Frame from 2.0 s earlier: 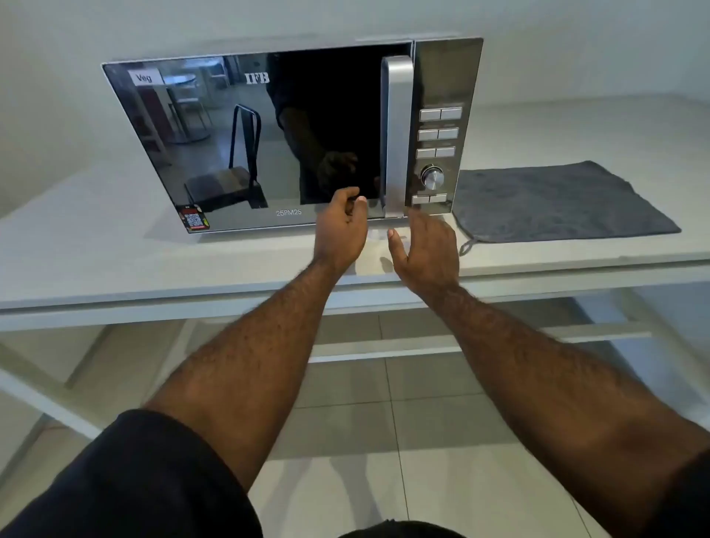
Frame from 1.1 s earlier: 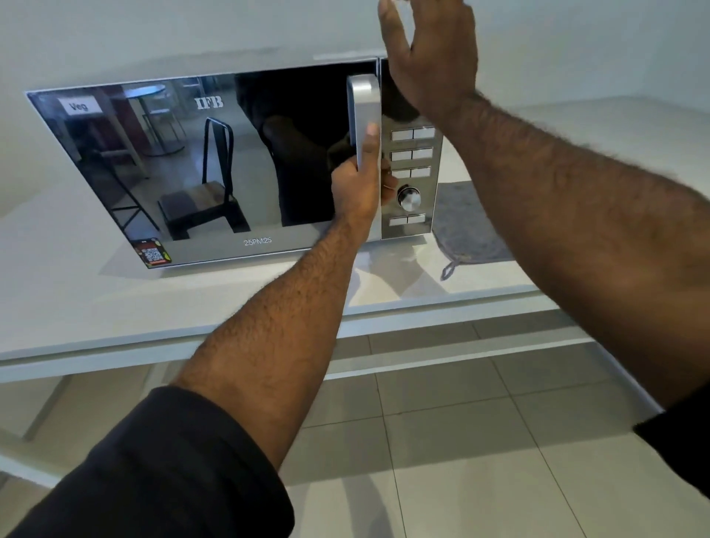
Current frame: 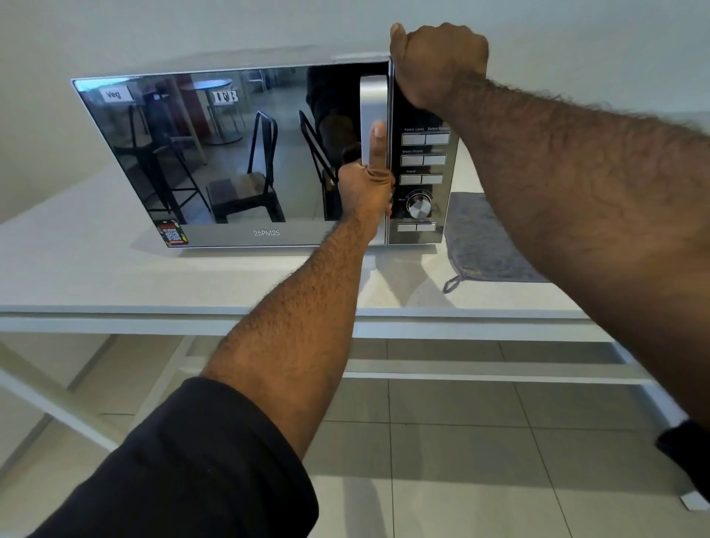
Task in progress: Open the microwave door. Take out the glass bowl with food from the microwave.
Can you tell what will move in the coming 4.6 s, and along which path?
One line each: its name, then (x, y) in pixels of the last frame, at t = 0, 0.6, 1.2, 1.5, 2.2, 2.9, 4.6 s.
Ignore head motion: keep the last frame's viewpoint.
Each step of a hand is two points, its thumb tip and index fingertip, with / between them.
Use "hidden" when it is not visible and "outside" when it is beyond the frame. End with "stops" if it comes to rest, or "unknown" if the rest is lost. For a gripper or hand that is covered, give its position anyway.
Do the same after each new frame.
mirrored microwave door: (250, 161) (247, 165) (225, 194) (214, 206) hidden hidden hidden
left hand: (382, 132)/(387, 181) (375, 141)/(387, 200) (333, 156)/(365, 219) (260, 79)/(311, 150) unknown
right hand: (399, 26)/(424, 62) (406, 62)/(402, 14) (413, 50)/(421, 28) (411, 40)/(425, 54) unknown

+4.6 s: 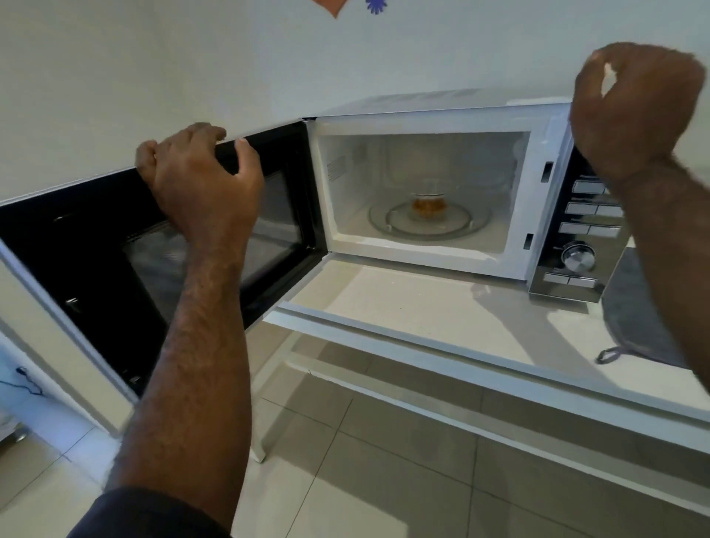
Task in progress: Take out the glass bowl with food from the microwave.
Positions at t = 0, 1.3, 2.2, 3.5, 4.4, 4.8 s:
glass bowl with orange food: (428, 201) (428, 201) (432, 197) (619, 332) outside outside

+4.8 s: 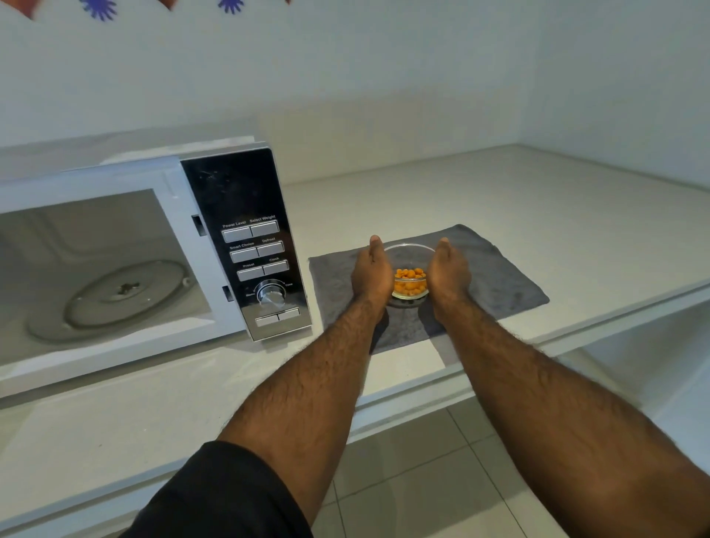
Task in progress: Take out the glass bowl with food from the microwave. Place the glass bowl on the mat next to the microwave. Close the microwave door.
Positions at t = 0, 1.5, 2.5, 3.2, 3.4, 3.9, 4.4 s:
mirrored microwave door: hidden outside outside outside outside (61, 320) (56, 293)
glass bowl with orange food: (409, 276) hidden hidden hidden hidden (404, 293) (404, 293)
left hand: (371, 236)/(378, 248) outside outside outside outside (73, 176)/(46, 153) (98, 145)/(78, 168)
right hand: (448, 240)/(437, 251) (119, 141)/(152, 125) (132, 142)/(169, 148) (131, 144)/(169, 152) (127, 143)/(169, 154) (131, 52)/(139, 131) (142, 195)/(140, 249)

